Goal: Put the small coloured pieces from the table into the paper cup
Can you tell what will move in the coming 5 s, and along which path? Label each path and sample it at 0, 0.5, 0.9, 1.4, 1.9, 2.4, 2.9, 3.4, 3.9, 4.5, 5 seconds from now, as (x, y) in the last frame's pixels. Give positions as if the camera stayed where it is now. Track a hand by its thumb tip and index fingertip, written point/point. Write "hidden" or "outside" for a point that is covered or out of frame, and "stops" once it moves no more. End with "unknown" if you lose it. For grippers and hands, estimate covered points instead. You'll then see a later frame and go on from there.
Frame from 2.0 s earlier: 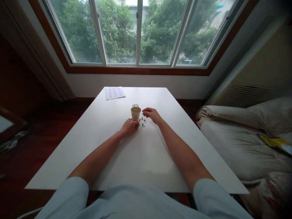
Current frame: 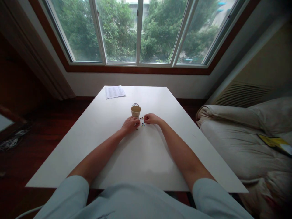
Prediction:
small coloured piece: hidden (138, 120) (136, 116) (133, 112) (135, 110) hidden hidden hidden hidden hidden hidden
small coloured piece: (145, 119) (145, 117) (147, 116) (146, 116) (147, 116) (147, 116) (148, 113) (143, 107) hidden hidden hidden
left hand: (138, 124)/(139, 125) (137, 122)/(138, 122) (136, 118)/(137, 118) (132, 113)/(134, 111) (133, 113)/(135, 109) (134, 112)/(135, 107) (133, 115)/(135, 115) (137, 124)/(139, 123) stops
right hand: (147, 123)/(146, 122) (145, 118)/(146, 117) (146, 117)/(147, 116) (146, 117)/(147, 116) (146, 117)/(147, 116) (147, 117)/(147, 115) (148, 114)/(149, 113) (146, 108)/(144, 107) (144, 107)/(143, 107) (146, 118)/(145, 118) (147, 118)/(146, 119)

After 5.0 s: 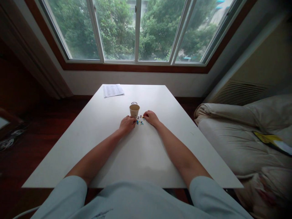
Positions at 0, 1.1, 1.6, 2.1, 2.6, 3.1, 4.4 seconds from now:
small coloured piece: (144, 116) (143, 111) (144, 109) (141, 102) hidden hidden hidden
small coloured piece: hidden hidden hidden hidden (135, 121) (134, 114) hidden
left hand: (136, 123)/(137, 123) (137, 124)/(137, 124) (136, 123)/(137, 123) (136, 123)/(137, 124) (136, 123)/(137, 124) (135, 115)/(134, 115) (128, 117)/(130, 117)
right hand: (145, 117)/(144, 117) (144, 112)/(144, 111) (145, 110)/(144, 109) (142, 103)/(143, 102) (140, 103)/(139, 103) (147, 111)/(146, 111) (144, 116)/(143, 116)

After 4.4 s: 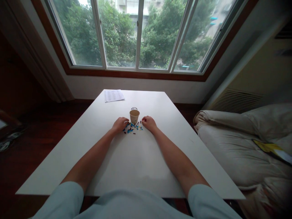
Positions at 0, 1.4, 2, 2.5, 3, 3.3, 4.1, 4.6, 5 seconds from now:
small coloured piece: hidden (143, 117) (143, 117) (143, 117) (142, 117) (142, 117) (136, 112) hidden hidden
right hand: (143, 121)/(143, 122) (144, 119)/(143, 118) (145, 119)/(143, 119) (145, 119)/(143, 119) (145, 119)/(142, 119) (145, 118)/(142, 117) (137, 120)/(136, 112) (147, 118)/(145, 117) (146, 120)/(144, 120)

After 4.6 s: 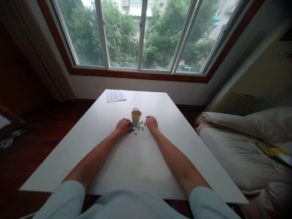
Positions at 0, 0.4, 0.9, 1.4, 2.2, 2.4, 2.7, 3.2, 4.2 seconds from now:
small coloured piece: hidden (131, 122) (132, 114) (133, 113) hidden hidden hidden hidden hidden
left hand: (131, 125)/(133, 125) (130, 124)/(132, 124) (130, 119)/(134, 113) (133, 122)/(136, 113) (132, 121)/(134, 112) (131, 121)/(134, 113) (134, 124)/(134, 124) (137, 130)/(136, 129) (135, 129)/(136, 129)

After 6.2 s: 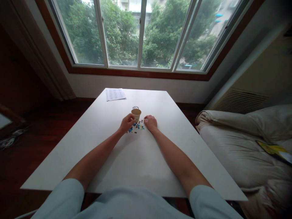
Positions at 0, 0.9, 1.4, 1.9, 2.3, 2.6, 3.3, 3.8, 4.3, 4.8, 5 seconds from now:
small coloured piece: hidden hidden hidden hidden hidden hidden (141, 122) (143, 117) (142, 112) hidden hidden
small coloured piece: hidden hidden hidden hidden hidden hidden hidden hidden (135, 122) (133, 120) (132, 117)
left hand: (135, 121)/(134, 120) (134, 116)/(134, 110) (128, 117)/(129, 116) (128, 122)/(128, 123) (131, 123)/(131, 124) (135, 127)/(135, 127) (135, 127)/(135, 127) (135, 125)/(135, 126) (135, 124)/(135, 125) (132, 122)/(134, 122) (131, 118)/(132, 118)
right hand: (146, 119)/(145, 120) (146, 119)/(145, 119) (145, 119)/(144, 120) (146, 122)/(145, 122) (145, 124)/(144, 124) (142, 126)/(142, 125) (142, 124)/(142, 123) (144, 118)/(144, 117) (144, 113)/(142, 112) (147, 115)/(145, 114) (149, 117)/(147, 116)

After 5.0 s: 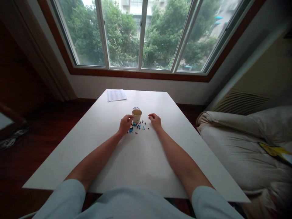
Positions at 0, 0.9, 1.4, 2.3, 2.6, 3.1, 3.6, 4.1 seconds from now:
small coloured piece: hidden hidden hidden (144, 122) (145, 120) (145, 117) stops
left hand: (132, 119)/(133, 118) (132, 114)/(134, 112) (130, 121)/(131, 121) (132, 123)/(133, 124) stops
right hand: (150, 117)/(148, 117) (148, 122)/(145, 122) (147, 123)/(145, 122) (145, 122)/(145, 123) (146, 121)/(145, 121) (147, 118)/(145, 118) stops

